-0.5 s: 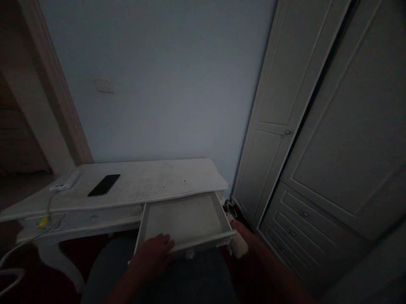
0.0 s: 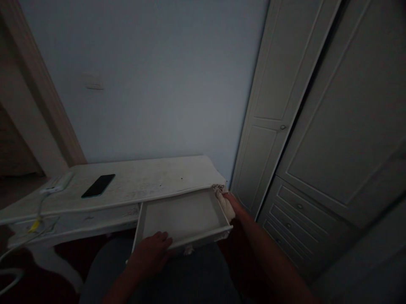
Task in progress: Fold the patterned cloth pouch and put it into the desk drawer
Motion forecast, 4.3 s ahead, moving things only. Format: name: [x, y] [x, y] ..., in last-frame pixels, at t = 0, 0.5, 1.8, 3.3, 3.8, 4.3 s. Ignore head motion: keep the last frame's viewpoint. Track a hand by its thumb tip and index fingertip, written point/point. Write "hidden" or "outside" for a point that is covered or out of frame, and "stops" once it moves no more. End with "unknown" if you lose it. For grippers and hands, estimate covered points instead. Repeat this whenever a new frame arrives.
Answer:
patterned cloth: [225, 203] [253, 246] [192, 241] [161, 241] [157, 241] [166, 237]
left hand: [169, 251]/[170, 249] [171, 247]/[171, 246] [171, 239]/[170, 243] [167, 225]/[171, 225] [161, 211]/[171, 226] [165, 213]/[172, 226]
right hand: [220, 189]/[216, 191] [248, 232]/[241, 227] [195, 250]/[192, 248] [155, 258]/[152, 252] [152, 255]/[153, 250] [166, 247]/[167, 243]

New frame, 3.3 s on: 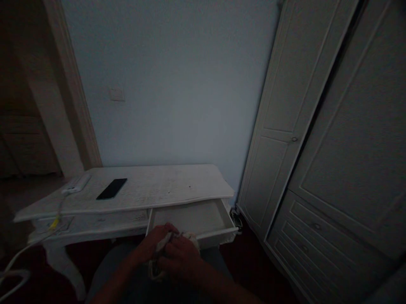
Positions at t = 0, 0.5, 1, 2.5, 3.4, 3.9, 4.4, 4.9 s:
patterned cloth: [166, 251] [162, 250] [172, 247] [189, 242] [198, 253] [189, 248] [171, 239] [160, 256]
left hand: [173, 234]/[177, 235] [169, 218]/[177, 236] [172, 221]/[178, 235] [178, 236]/[177, 243] [179, 241]/[179, 242] [174, 251]/[175, 250] [168, 235]/[166, 237] [176, 224]/[173, 231]
right hand: [160, 268]/[158, 262] [157, 266]/[159, 259] [171, 257]/[172, 253] [195, 255]/[189, 248] [200, 264]/[199, 259] [189, 267]/[189, 259] [164, 258]/[165, 251] [139, 267]/[144, 263]

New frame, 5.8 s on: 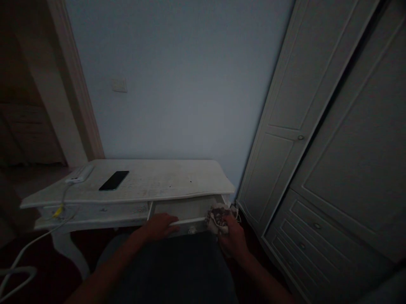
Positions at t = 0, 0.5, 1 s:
patterned cloth: [218, 220] [209, 221] [147, 233]
left hand: [177, 227]/[176, 224] [148, 237]/[154, 224] [141, 241]/[151, 232]
right hand: [220, 231]/[218, 220] [214, 232]/[210, 216] [146, 247]/[143, 235]

